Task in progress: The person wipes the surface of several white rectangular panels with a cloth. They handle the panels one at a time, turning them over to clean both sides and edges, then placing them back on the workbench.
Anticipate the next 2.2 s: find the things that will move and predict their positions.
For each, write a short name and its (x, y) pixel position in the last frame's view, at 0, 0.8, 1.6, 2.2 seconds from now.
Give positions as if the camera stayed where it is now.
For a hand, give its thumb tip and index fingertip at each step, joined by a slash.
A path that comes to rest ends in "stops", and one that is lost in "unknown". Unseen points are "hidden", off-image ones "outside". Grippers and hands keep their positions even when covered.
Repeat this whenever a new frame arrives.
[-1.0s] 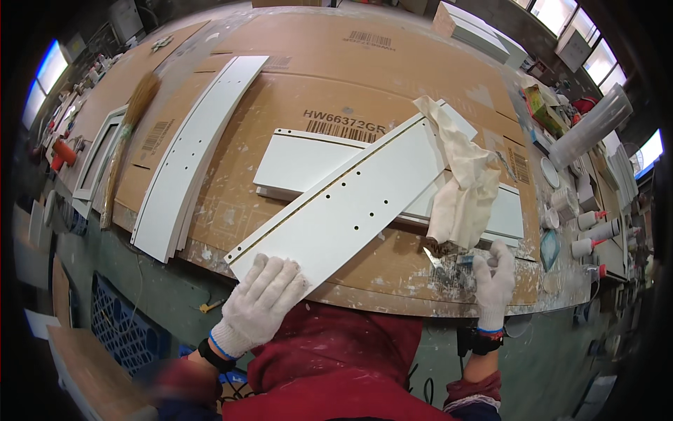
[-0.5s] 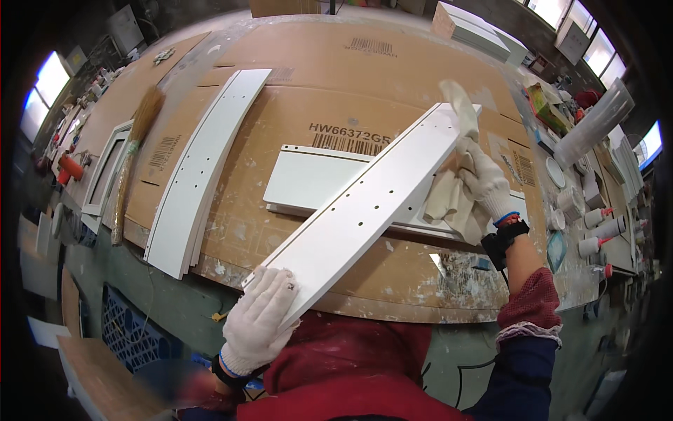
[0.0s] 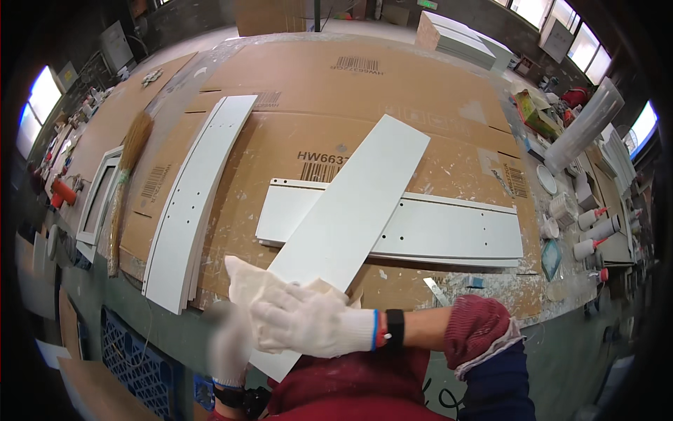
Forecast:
white rectangular panel: (347, 223) (341, 245) (343, 245) (326, 261)
cream wiping cloth: (268, 295) (411, 143) (438, 163) (363, 151)
left hand: (237, 329)/(252, 309) (231, 340)/(241, 333) (231, 344)/(237, 334) (221, 332)/(247, 318)
right hand: (288, 337)/(266, 319) (400, 183)/(395, 159) (437, 166)/(430, 151) (363, 170)/(363, 158)

